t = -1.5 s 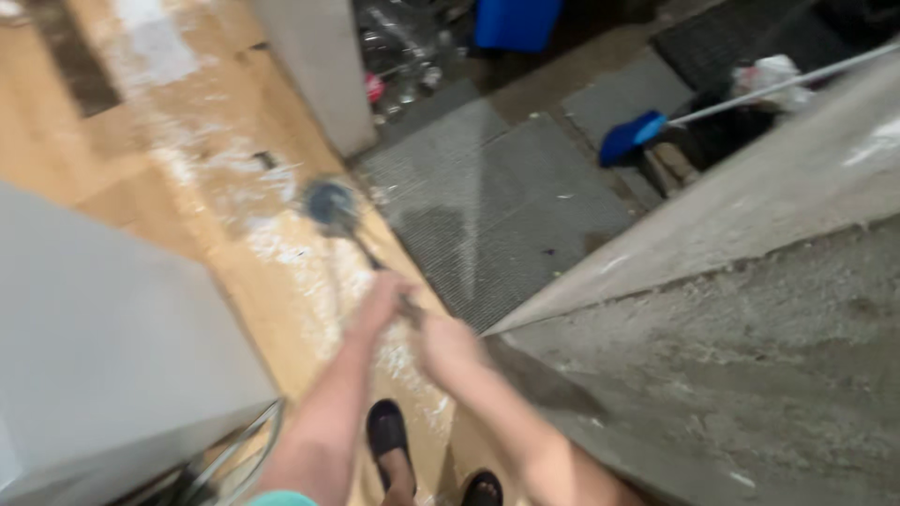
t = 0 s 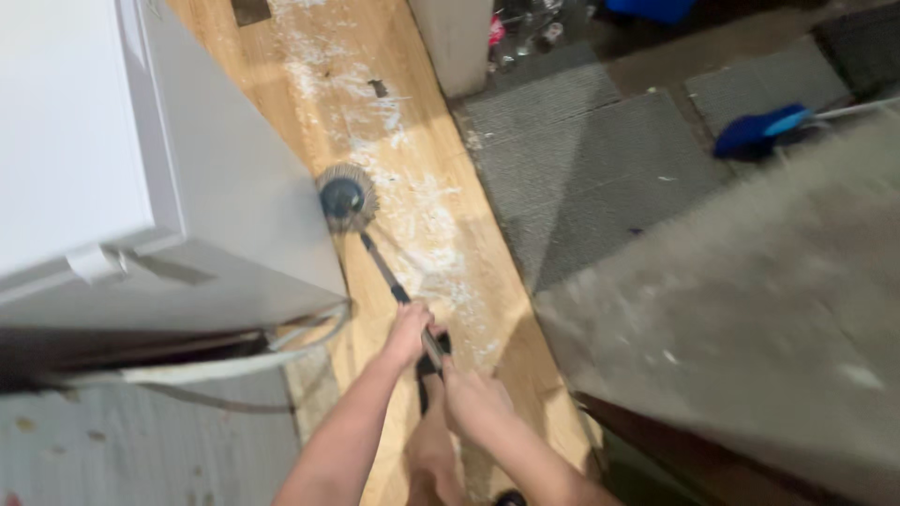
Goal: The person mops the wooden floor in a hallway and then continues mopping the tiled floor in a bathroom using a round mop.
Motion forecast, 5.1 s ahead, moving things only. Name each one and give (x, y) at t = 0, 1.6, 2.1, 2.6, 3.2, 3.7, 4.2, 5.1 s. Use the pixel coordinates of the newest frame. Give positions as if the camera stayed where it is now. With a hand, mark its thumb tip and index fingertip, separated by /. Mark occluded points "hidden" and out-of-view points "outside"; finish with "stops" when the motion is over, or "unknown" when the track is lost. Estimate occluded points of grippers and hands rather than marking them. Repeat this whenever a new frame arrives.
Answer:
round blue-headed spin mop with metal handle: (346, 201) (427, 291) (488, 312) (477, 206) (480, 207) (534, 300) (548, 390) (442, 453)
left hand: (443, 329)/(429, 330) (473, 416)/(465, 412) (590, 504)/(581, 499) (565, 376)/(558, 374) (508, 320)/(510, 309) (609, 457)/(607, 449) outside outside
right hand: (456, 391)/(452, 361) outside/(506, 478) outside (607, 476)/(608, 444) (528, 382)/(533, 360) outside outside outside

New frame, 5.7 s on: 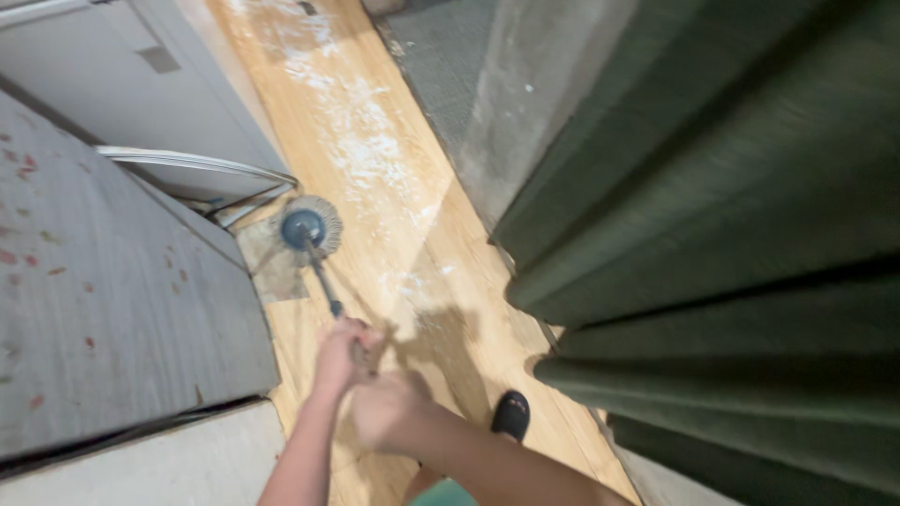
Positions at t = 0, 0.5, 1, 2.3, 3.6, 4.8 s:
round blue-headed spin mop with metal handle: (305, 232) (311, 235) (336, 230) (333, 275) (431, 264) (512, 264)
left hand: (368, 339)/(366, 339) (346, 313)/(338, 321) (362, 293)/(348, 288) (413, 328)/(395, 347) (494, 331)/(481, 343) (517, 336)/(511, 340)
right hand: (373, 418)/(373, 369) (289, 397)/(282, 369) (315, 352)/(333, 366) (405, 397)/(429, 414) (513, 396)/(513, 409) (554, 411)/(558, 427)

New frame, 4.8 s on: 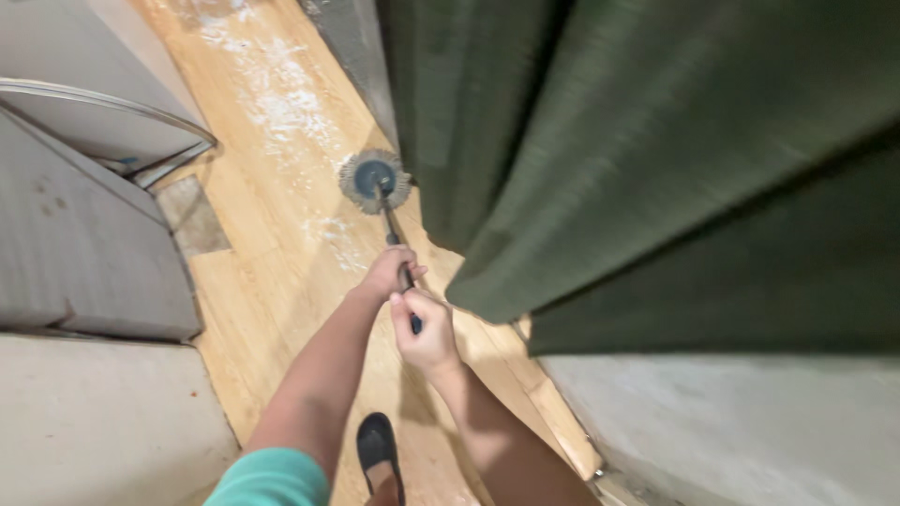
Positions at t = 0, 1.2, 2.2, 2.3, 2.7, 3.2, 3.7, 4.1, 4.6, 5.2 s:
round blue-headed spin mop with metal handle: (377, 183) (321, 403) (197, 440) (199, 447) outside (341, 493) (392, 462) outside (470, 469) outside
left hand: (417, 269)/(410, 273) (440, 463)/(428, 480) (351, 432)/(339, 450) (361, 446)/(350, 466) outside (513, 467)/(506, 480) (473, 465)/(464, 485) outside (601, 456)/(580, 466) outside
right hand: (393, 297)/(401, 315) outside outside outside outside outside outside outside outside outside

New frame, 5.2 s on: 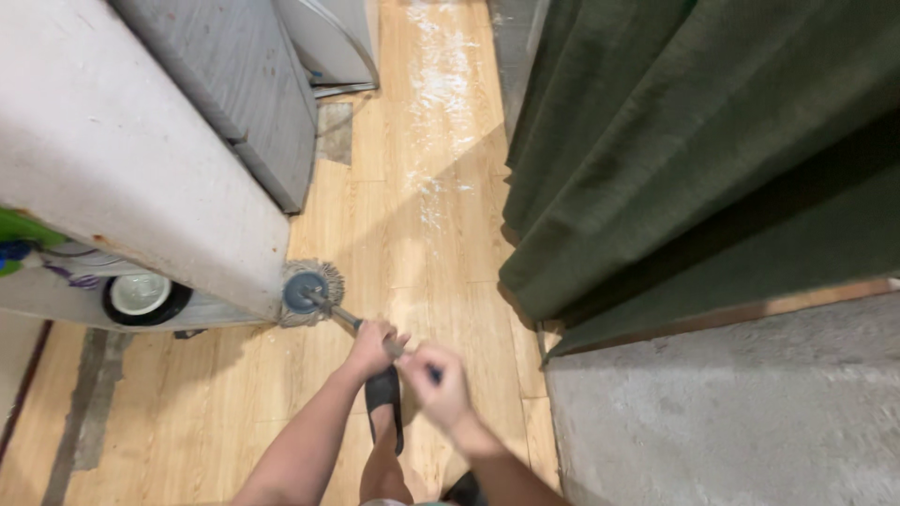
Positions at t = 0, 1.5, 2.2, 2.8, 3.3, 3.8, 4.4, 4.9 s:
round blue-headed spin mop with metal handle: (308, 294) (298, 274) (289, 272) (299, 283) (300, 223) (410, 288) (301, 342) (425, 299)
left hand: (411, 335)/(394, 343) (372, 325)/(364, 323) (365, 289)/(361, 276) (307, 217)/(306, 212) (316, 236)/(320, 244) (508, 301)/(504, 297) (392, 326)/(384, 329) (531, 317)/(530, 313)
right hand: (409, 357)/(420, 375) (352, 360)/(365, 371) (334, 273)/(347, 291) (226, 233)/(245, 235) (273, 247)/(283, 252) (506, 263)/(516, 293) (353, 333)/(353, 343) (552, 299)/(554, 320)

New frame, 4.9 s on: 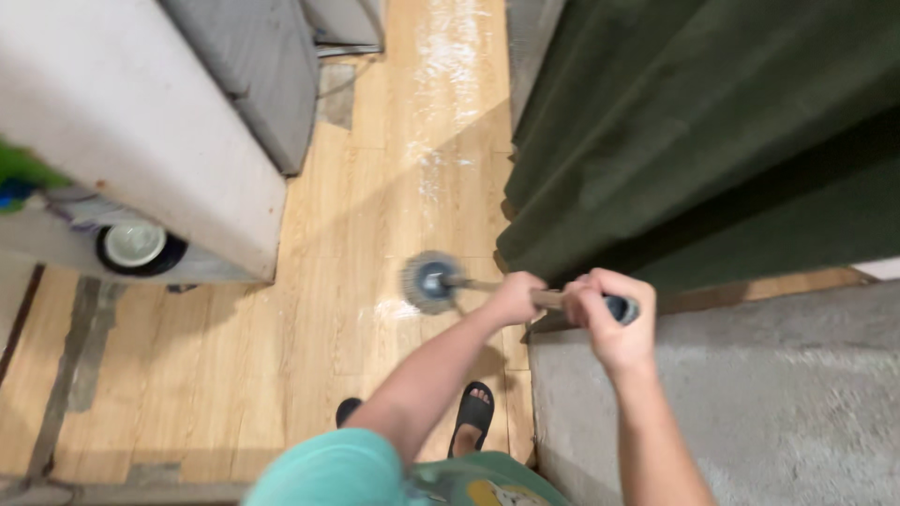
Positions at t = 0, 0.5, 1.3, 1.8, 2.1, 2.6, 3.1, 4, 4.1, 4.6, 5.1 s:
round blue-headed spin mop with metal handle: (436, 281) (431, 258) (489, 280) (378, 316) (333, 294) (521, 316) (272, 316) (490, 315) (444, 290) (489, 234) (515, 295)
left hand: (535, 306)/(535, 302) (445, 270)/(446, 269) (531, 280)/(533, 282) (384, 257)/(386, 257) (402, 292)/(399, 283) (525, 290)/(530, 290) (361, 319)/(354, 320) (525, 312)/(531, 298) (492, 287)/(503, 279) (516, 342)/(514, 339) (488, 292)/(499, 300)
right hand: (570, 288)/(571, 308) (419, 262)/(422, 264) (546, 259)/(547, 275) (360, 257)/(368, 271) (418, 285)/(418, 289) (525, 325)/(541, 338) (362, 322)/(372, 334) (550, 278)/(553, 281) (521, 252)/(526, 265) (542, 290)/(529, 299) (474, 215)/(474, 218)

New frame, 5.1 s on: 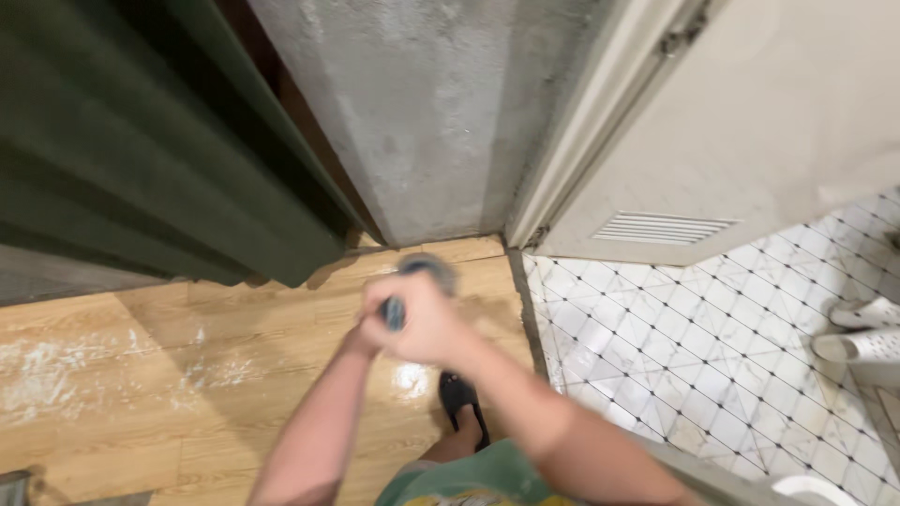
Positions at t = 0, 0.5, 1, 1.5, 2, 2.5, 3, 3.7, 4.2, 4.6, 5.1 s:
round blue-headed spin mop with metal handle: (423, 270) (467, 271) (480, 279) (526, 301) (474, 303) (561, 326) (572, 295) (536, 393) (450, 319) (476, 364) (526, 403)
left hand: (410, 300)/(416, 288) (536, 313)/(520, 321) (497, 319)/(490, 327) (581, 363)/(564, 366) (496, 360)/(492, 365) (604, 374)/(599, 373) (554, 333)/(551, 333) (523, 467)/(529, 465) (441, 354)/(443, 352) (463, 459)/(460, 459) (481, 431)/(473, 420)
right hand: (373, 321)/(375, 320) (534, 344)/(540, 360) (447, 353)/(456, 356) (574, 404)/(586, 417) (503, 401)/(514, 410) (610, 397)/(619, 413) (519, 304)/(538, 322) (494, 436)/(492, 461) (332, 312)/(333, 321) (402, 463)/(389, 481) (416, 390)/(415, 402)

